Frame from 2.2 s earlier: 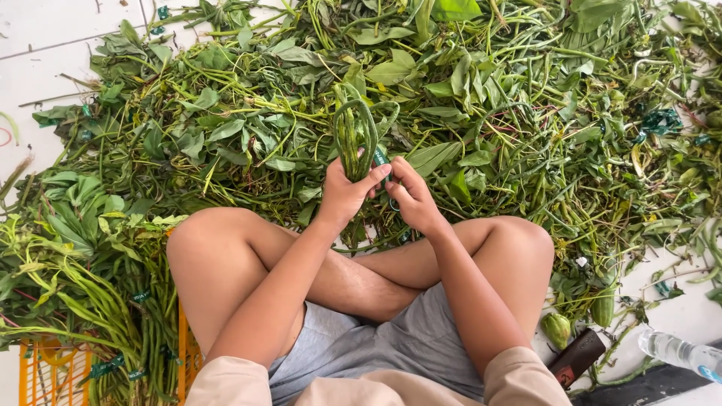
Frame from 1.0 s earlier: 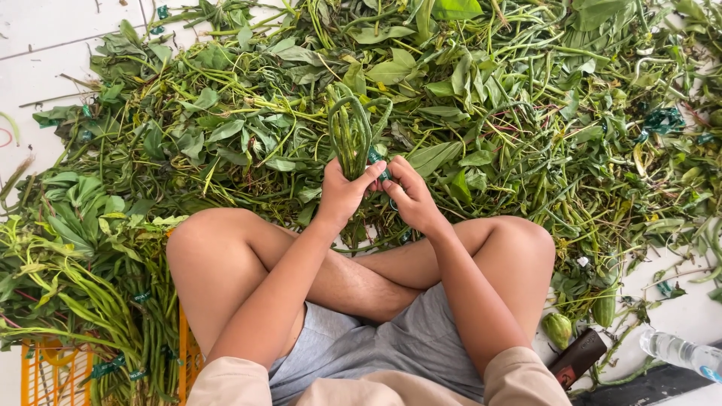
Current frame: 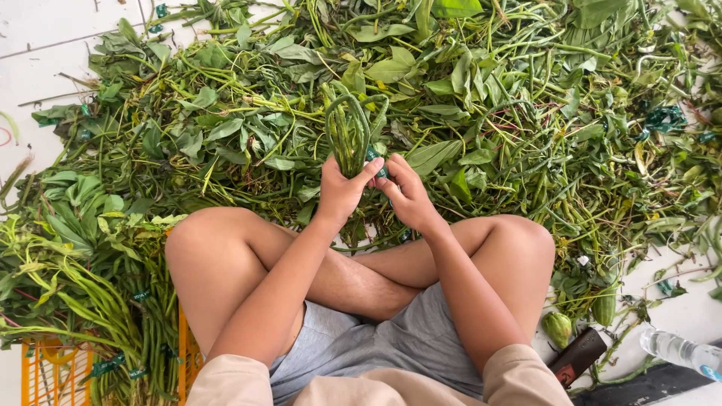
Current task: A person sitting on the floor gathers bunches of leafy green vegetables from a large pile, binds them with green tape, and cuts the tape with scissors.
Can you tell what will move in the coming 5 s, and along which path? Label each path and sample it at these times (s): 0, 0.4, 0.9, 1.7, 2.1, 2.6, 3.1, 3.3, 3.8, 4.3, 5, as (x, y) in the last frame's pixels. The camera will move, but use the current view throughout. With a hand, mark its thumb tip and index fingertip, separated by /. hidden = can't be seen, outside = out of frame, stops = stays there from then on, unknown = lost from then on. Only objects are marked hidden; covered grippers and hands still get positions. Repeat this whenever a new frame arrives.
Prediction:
bunch of green long beans: (350, 145) (346, 145) (340, 141) (339, 155) (340, 155) (335, 147) (332, 144) (308, 146) (320, 152) (364, 158) (373, 170)
roll of green tape: (376, 165) (373, 165) (371, 162) (362, 156) (364, 159) (368, 158) (368, 155) (354, 148) (367, 150) (378, 181) (388, 197)
left hand: (383, 158)/(369, 166) (380, 154)/(365, 163) (371, 153)/(359, 161) (375, 154)/(358, 162) (375, 157)/(357, 164) (371, 153)/(354, 157) (369, 150)/(351, 150) (341, 138)/(330, 145) (342, 136)/(343, 151) (371, 190)/(356, 160) (378, 196)/(371, 182)
right hand: (377, 180)/(381, 188) (379, 182)/(377, 187) (388, 179)/(380, 181) (381, 168)/(384, 168) (382, 168)/(383, 170) (388, 167)/(386, 170) (390, 164)/(390, 169) (400, 159)/(397, 165) (425, 155)/(423, 161) (398, 171)/(399, 175) (383, 168)/(383, 171)

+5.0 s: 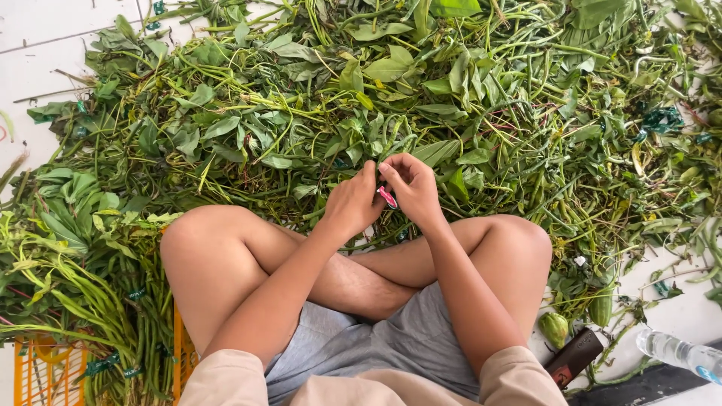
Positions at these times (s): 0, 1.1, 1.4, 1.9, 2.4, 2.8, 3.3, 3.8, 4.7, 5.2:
bunch of green long beans: (372, 169) (385, 167) (396, 178) (411, 195) (407, 212) (399, 211) (370, 188) (365, 176) (350, 149) (337, 140)
roll of green tape: (387, 196) (387, 185) (389, 198) (400, 196) (397, 183) (404, 177) (381, 171) (386, 163) (378, 166) (354, 161)
left hand: (377, 195)/(370, 181) (366, 151)/(362, 181) (377, 159)/(366, 192) (404, 187)/(380, 212) (409, 219)/(385, 227) (396, 203)/(382, 224) (363, 172)/(355, 189) (362, 162)/(365, 171) (354, 140)/(354, 157) (352, 141)/(340, 151)
right hand: (383, 167)/(382, 169) (415, 162)/(401, 172) (394, 181)/(382, 181) (420, 181)/(402, 177) (401, 175)/(385, 171) (412, 171)/(395, 163) (405, 179)/(388, 182) (405, 154)/(395, 162) (397, 167)/(387, 171) (399, 184)/(398, 187)

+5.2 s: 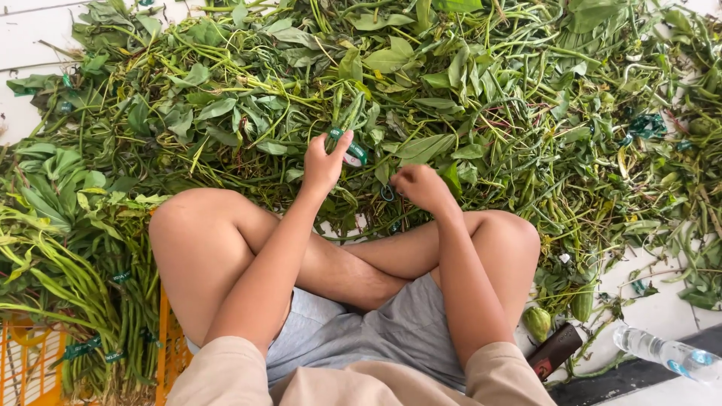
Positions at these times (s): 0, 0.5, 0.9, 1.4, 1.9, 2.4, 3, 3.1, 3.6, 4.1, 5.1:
bunch of green long beans: (338, 133) (338, 135) (335, 135) (329, 130) (332, 131) (335, 134) (340, 135) (339, 135) (340, 134) (337, 133) (320, 128)
roll of green tape: (354, 155) (352, 154) (352, 151) (355, 148) (360, 148) (366, 149) (370, 150) (370, 150) (370, 149) (372, 149) (374, 144)
scissors with dark handles: (391, 185) (396, 190) (422, 205) (380, 182) (360, 182) (357, 173) (357, 173) (357, 173) (356, 173) (355, 173) (405, 159)
left hand: (354, 135)/(340, 144) (358, 148)/(327, 141) (358, 144)/(327, 137) (334, 127)/(322, 135) (336, 129)/(330, 137) (341, 134)/(338, 146) (344, 136)/(343, 149) (344, 136)/(342, 149) (343, 137)/(341, 149) (338, 135)/(343, 150) (330, 135)/(311, 135)
right hand: (399, 180)/(397, 183) (392, 194)/(408, 190) (429, 214)/(436, 216) (378, 182)/(381, 201) (369, 171)/(359, 202) (363, 165)/(350, 195) (361, 164)/(350, 192) (361, 164)/(350, 192) (359, 164)/(350, 190) (358, 166)/(349, 191) (405, 174)/(415, 178)

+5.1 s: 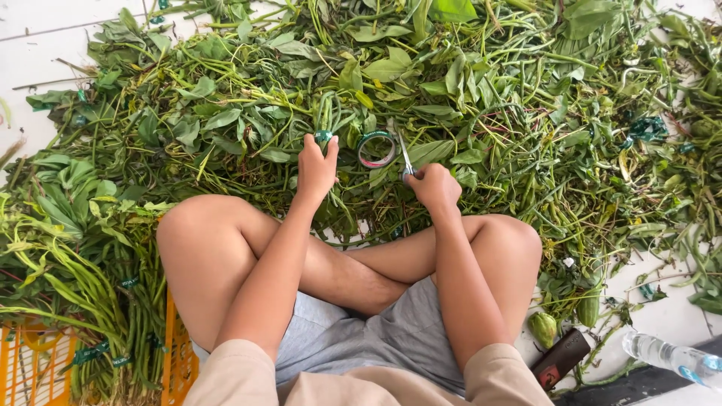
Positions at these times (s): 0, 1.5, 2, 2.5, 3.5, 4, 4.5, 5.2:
bunch of leafy green stems: hidden hidden hidden (460, 86) (460, 86) (496, 95) (427, 87) (353, 78)
left hand: (333, 142)/(315, 142) (115, 308)/(74, 307) (205, 205)/(188, 184) (376, 146)/(368, 141) (370, 132)/(369, 130) (372, 122)/(372, 121) (362, 104)/(365, 107) (350, 113)/(363, 117)
right hand: (407, 179)/(418, 183) (356, 213)/(349, 209) (356, 202)/(352, 196) (413, 150)/(412, 144) (463, 133)/(464, 117) (500, 42)/(504, 53) unknown

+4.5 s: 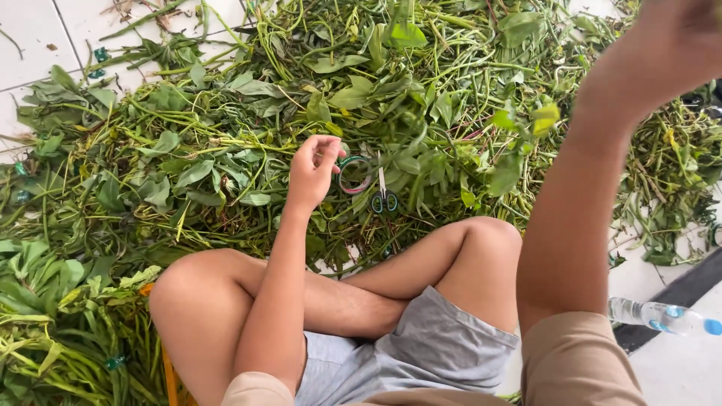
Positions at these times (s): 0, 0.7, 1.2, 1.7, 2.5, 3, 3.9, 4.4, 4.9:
bunch of leafy green stems: (400, 116) (323, 113) (325, 118) (331, 120) (326, 122) (324, 124) (193, 105) (228, 102) (237, 107)
left hand: (339, 141)/(341, 142) (326, 149)/(339, 150) (314, 144)/(340, 151) (332, 158)/(346, 149) (335, 163)/(343, 173) (328, 168)/(337, 170) (213, 144)/(235, 147) (232, 145)/(254, 151) (245, 149)/(264, 158)

